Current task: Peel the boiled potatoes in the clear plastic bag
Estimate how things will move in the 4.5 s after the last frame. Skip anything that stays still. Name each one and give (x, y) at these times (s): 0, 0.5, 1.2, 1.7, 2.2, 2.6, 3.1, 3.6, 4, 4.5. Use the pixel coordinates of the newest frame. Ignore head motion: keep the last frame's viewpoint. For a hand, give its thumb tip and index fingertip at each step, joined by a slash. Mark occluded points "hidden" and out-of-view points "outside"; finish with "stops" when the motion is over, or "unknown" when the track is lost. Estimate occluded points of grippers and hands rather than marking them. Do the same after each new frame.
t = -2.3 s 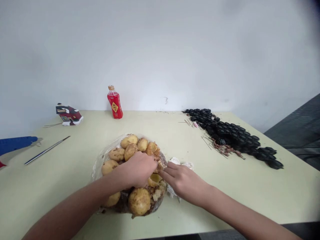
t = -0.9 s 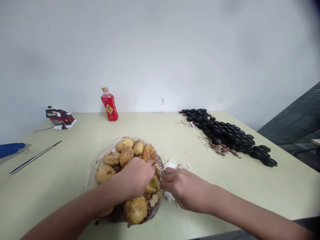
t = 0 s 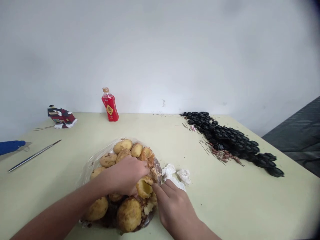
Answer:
right hand: (163, 196)/(151, 191) (157, 194)/(149, 195) (153, 201)/(154, 203) (156, 198)/(156, 201) (158, 199)/(156, 201) (158, 193)/(156, 200) (159, 191)/(157, 198) (154, 192)/(154, 194) (157, 196)/(155, 197) (161, 198)/(158, 206)

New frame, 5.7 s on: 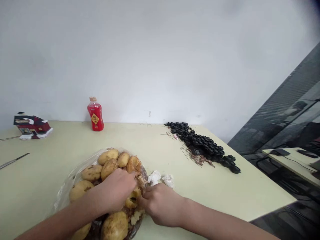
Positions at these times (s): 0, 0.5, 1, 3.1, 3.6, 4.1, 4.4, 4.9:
hollowed-out potato: (132, 199) (131, 198) (122, 198) hidden (130, 195) stops
small thin metal knife: (136, 199) hidden hidden (133, 190) (133, 190) (135, 191) hidden hidden
left hand: (119, 201)/(128, 191) (119, 198)/(127, 190) (122, 188)/(130, 170) unknown
right hand: (146, 208)/(145, 209) (139, 201)/(137, 197) (133, 205)/(121, 210) (137, 190)/(138, 191) (138, 192)/(138, 192) (141, 196)/(140, 196) (140, 199)/(139, 197) (140, 203)/(138, 199)

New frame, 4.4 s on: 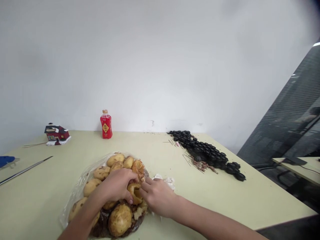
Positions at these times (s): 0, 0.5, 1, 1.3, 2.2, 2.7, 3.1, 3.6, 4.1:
small thin metal knife: hidden hidden hidden (139, 187) (142, 191) (140, 200) (140, 189) (144, 196) (143, 189)
right hand: (143, 197)/(142, 196) (143, 201)/(142, 198) (146, 197)/(143, 199) (148, 192)/(145, 197) (151, 198)/(148, 199) (146, 206)/(148, 209) (143, 191)/(144, 193) (154, 206)/(154, 209) (148, 194)/(148, 197)

